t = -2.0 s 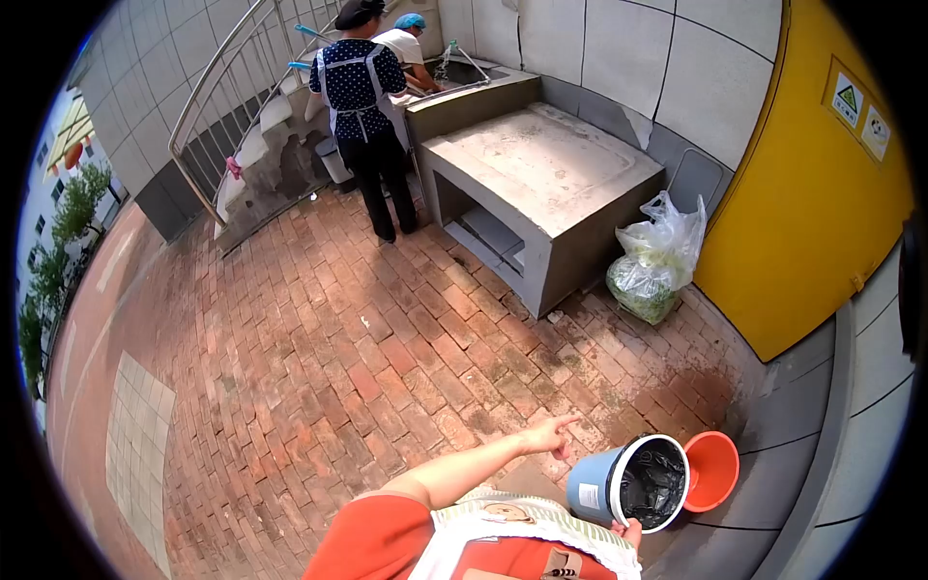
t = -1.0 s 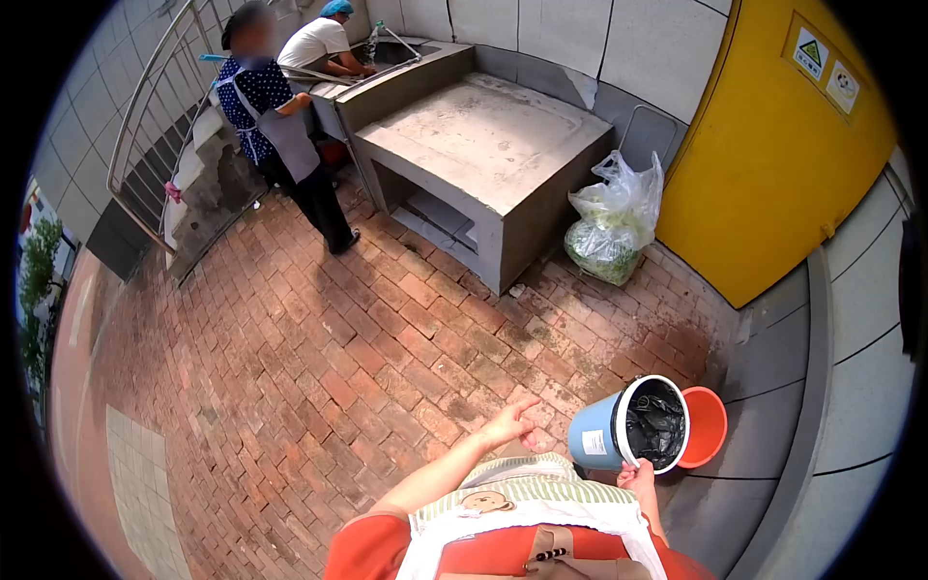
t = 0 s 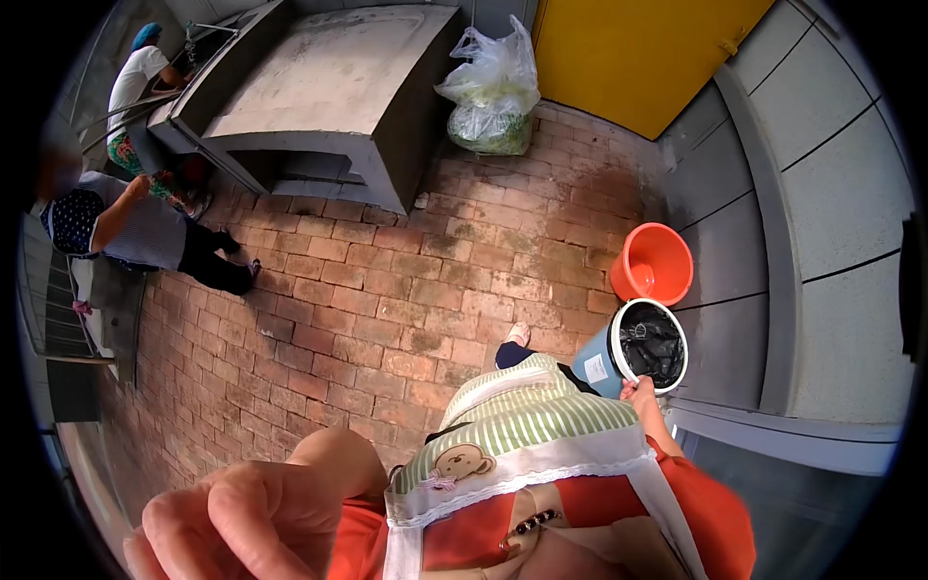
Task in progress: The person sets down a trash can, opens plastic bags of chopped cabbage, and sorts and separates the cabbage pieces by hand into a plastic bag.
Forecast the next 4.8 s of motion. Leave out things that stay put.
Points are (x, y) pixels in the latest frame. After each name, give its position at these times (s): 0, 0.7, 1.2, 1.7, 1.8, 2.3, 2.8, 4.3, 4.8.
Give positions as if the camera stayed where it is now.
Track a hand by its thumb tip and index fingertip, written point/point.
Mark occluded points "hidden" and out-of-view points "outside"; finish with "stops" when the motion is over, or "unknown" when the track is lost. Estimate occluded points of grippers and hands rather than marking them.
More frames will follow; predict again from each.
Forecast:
blue trash can with black liner: (635, 349) (508, 149) (347, 83) (329, 69) stops
clear handled plastic bag of leafy cabbage scraps: (492, 70) (492, 70) (492, 70) (492, 70) (492, 70) (489, 74) (478, 40) (504, 50) (448, 48)
right hand: (636, 379)/(629, 378) (524, 149)/(522, 154) (366, 61)/(364, 69) (437, 39)/(449, 49) (471, 39)/(488, 41) (506, 29)/(518, 29) (493, 0)/(491, 7) (530, 12)/(532, 21) outside

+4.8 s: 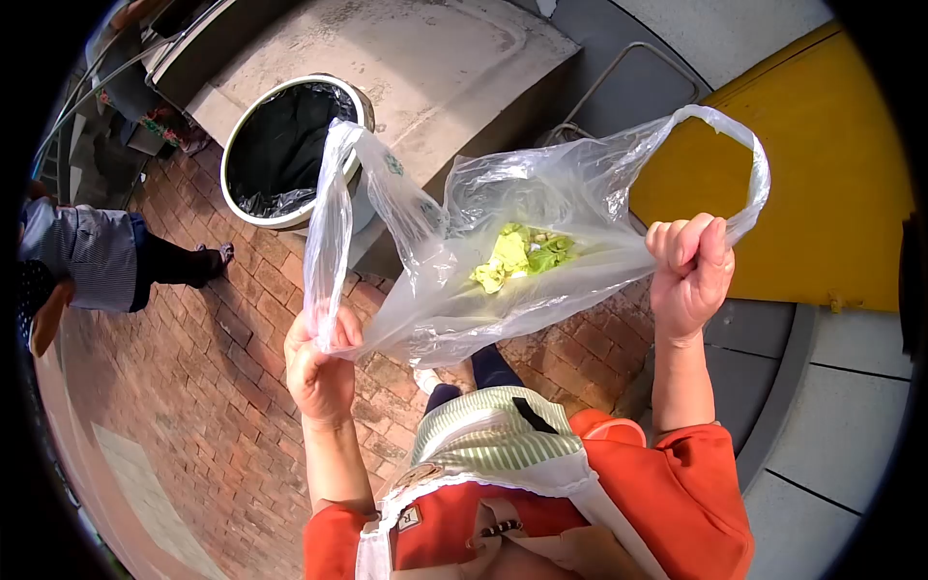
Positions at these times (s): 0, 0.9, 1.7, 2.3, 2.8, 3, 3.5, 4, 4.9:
clear handled plastic bag of leafy cabbage scraps: (510, 255) (324, 425) (433, 307) (446, 305) (449, 296) (446, 301) (448, 306) (429, 311) (450, 273)
large clear plastic bag with green cabbage chunk: hidden (558, 172) (558, 172) (552, 172) (564, 168) (569, 167) (603, 136) (558, 171) (463, 58)
small plastic bag of pale chopped cabbage: hidden hidden hidden hidden hidden hidden (587, 169) (525, 214) (429, 92)
left hand: (313, 350)/(327, 340) (237, 509)/(239, 509) (365, 352)/(366, 346) (430, 323)/(434, 329) (435, 304)/(439, 310) (421, 319)/(425, 323) (398, 331)/(400, 325) (376, 389)/(368, 368) (441, 269)/(412, 262)
right hand: (697, 219)/(665, 261) (338, 427)/(357, 441) (544, 222)/(547, 232) (543, 179)/(550, 159) (598, 181)/(596, 183) (607, 177)/(601, 178) (672, 86)/(663, 88) (674, 42)/(660, 37) (512, 37)/(520, 30)

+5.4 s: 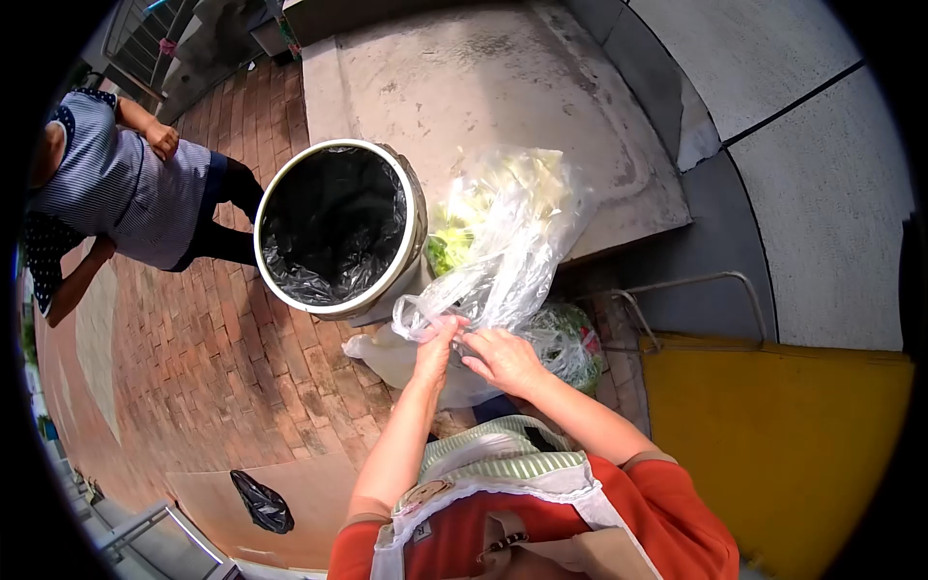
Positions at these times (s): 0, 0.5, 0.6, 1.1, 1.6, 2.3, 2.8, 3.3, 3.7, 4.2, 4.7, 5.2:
clear handled plastic bag of leafy cabbage scraps: (418, 365) (432, 379) (443, 383) (443, 396) (382, 371) (359, 380) (411, 394) (346, 387) (343, 384) (341, 391) (338, 388) (334, 394)
large clear plastic bag with green cabbage chunk: (505, 239) (494, 262) (495, 259) (482, 273) (487, 293) (473, 291) (428, 271) (432, 285) (422, 297) (444, 311) (417, 318) (416, 320)
small plastic bag of pale chopped cabbage: (515, 191) (515, 191) (515, 191) (515, 191) (515, 191) (515, 191) (481, 210) (485, 209) (465, 220) (435, 226) (415, 234) (417, 222)
left hand: (453, 317)/(461, 321) (430, 353)/(443, 347) (422, 360)/(438, 354) (412, 388)/(427, 381) (395, 387)/(409, 371) (381, 382)/(393, 376) (364, 378)/(377, 377) (386, 446)/(389, 446) (387, 452)/(392, 451) (409, 459)/(411, 458) (393, 455)/(393, 452) (387, 460)/(385, 460)
right hand: (479, 350)/(476, 331) (544, 260)/(549, 254) (607, 189)/(601, 193) (527, 269)/(541, 251) (480, 256)/(486, 216) (541, 152)/(542, 151) (468, 241)/(460, 235) (535, 137)/(528, 134) (498, 184)/(503, 153) (518, 247)/(525, 240) (444, 302)/(426, 269) (460, 300)/(448, 275)

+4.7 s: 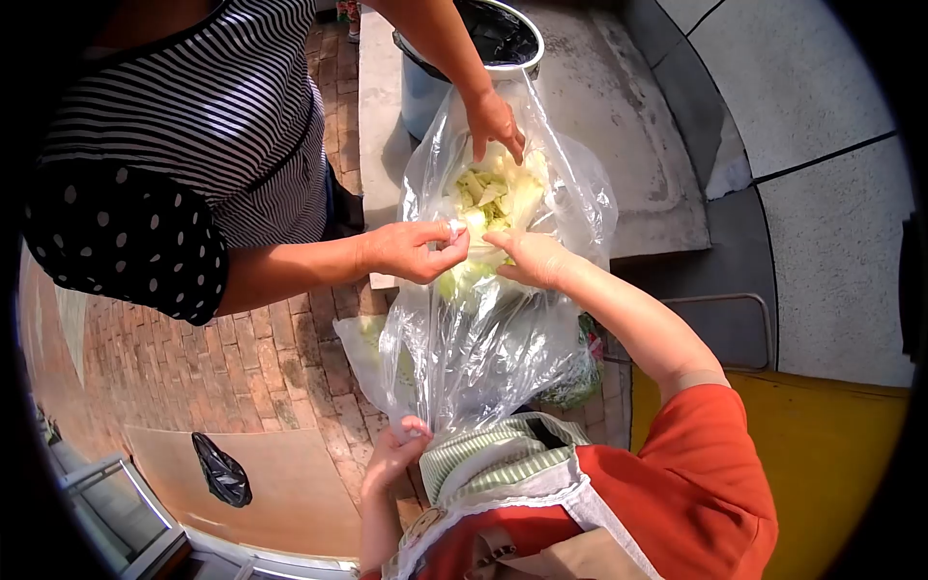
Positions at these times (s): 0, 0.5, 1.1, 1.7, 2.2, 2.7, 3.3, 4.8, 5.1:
clear handled plastic bag of leafy cabbage scraps: (370, 355) (361, 362) (353, 381) (336, 433) (316, 423) (284, 417) (312, 412) (278, 397) (288, 388)
large clear plastic bag with green cabbage chunk: (493, 283) (495, 280) (475, 336) (438, 317) (485, 328) (491, 342) (483, 364) (535, 376) (542, 388)
small plastic bag of pale chopped cabbage: (496, 196) (505, 183) (226, 347) stops
left hand: (426, 439)/(426, 436) (416, 445)/(413, 444) (395, 453)/(392, 452) (332, 466)/(332, 465) (316, 468)/(321, 465) (299, 469)/(305, 469) (325, 471)/(329, 470) (244, 403)/(257, 376) (250, 393)/(263, 371)
right hand: (508, 274)/(494, 237) (524, 276)/(514, 247) (543, 313)/(614, 229) (532, 344)/(530, 346) (604, 437)/(590, 417) (542, 494)/(526, 489) (578, 437)/(560, 436) outside/(587, 577) outside

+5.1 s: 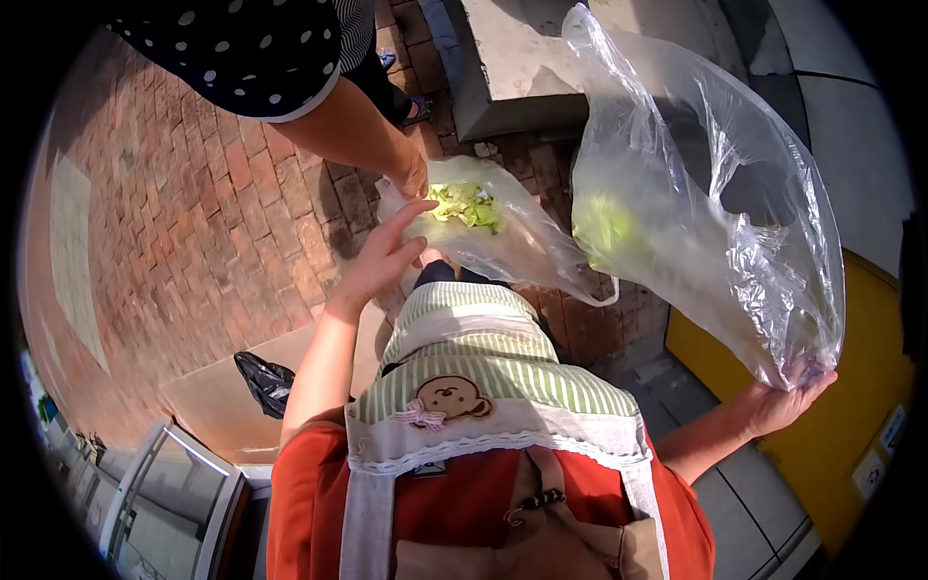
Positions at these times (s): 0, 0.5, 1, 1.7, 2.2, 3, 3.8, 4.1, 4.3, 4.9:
clear handled plastic bag of leafy cabbage scraps: (483, 222) (467, 209) (492, 172) (520, 167) (432, 151) (476, 147) (902, 263) hidden hidden outside
large clear plastic bag with green cabbage chunk: (703, 210) (721, 209) (797, 147) outside stops
left hand: (418, 245)/(431, 211) (372, 225)/(385, 206) (388, 189)/(403, 174) (442, 194)/(454, 187) (334, 241)/(330, 231) (177, 336)/(174, 304) unknown

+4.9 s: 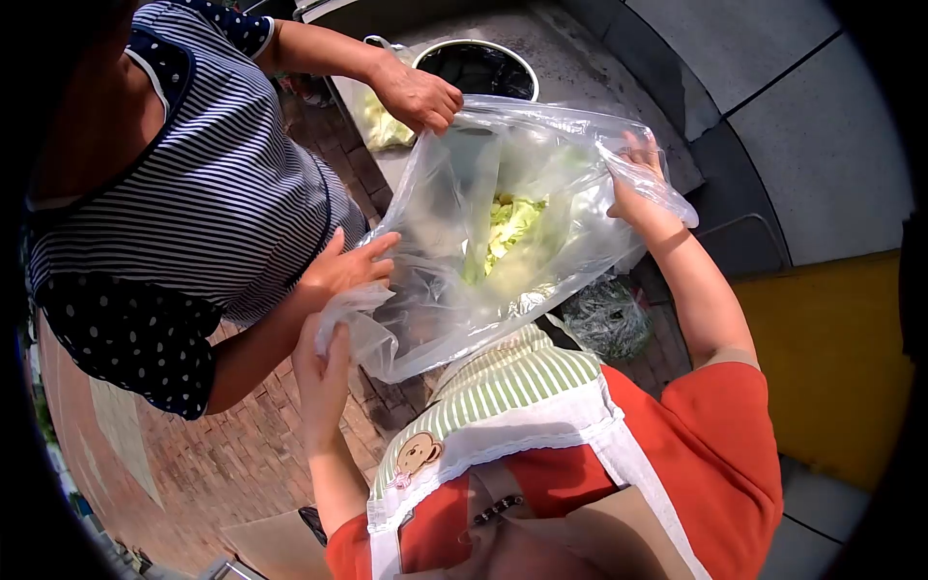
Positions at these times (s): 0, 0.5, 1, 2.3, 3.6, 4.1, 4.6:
clear handled plastic bag of leafy cabbage scraps: (505, 235) (520, 211) (484, 235) (500, 204) (522, 200) (533, 211) (541, 186)
left hand: (345, 331)/(339, 313) (527, 292)/(537, 242) (513, 312)/(510, 260) (461, 301)/(468, 293) (531, 296)/(527, 293) (527, 260)/(513, 225) (502, 184)/(480, 161)
right hand: (616, 214)/(611, 153) (588, 197)/(579, 144) (545, 198)/(518, 172) (575, 133)/(561, 134) (549, 255)/(541, 217) (552, 278)/(545, 242) (565, 156)/(567, 148)

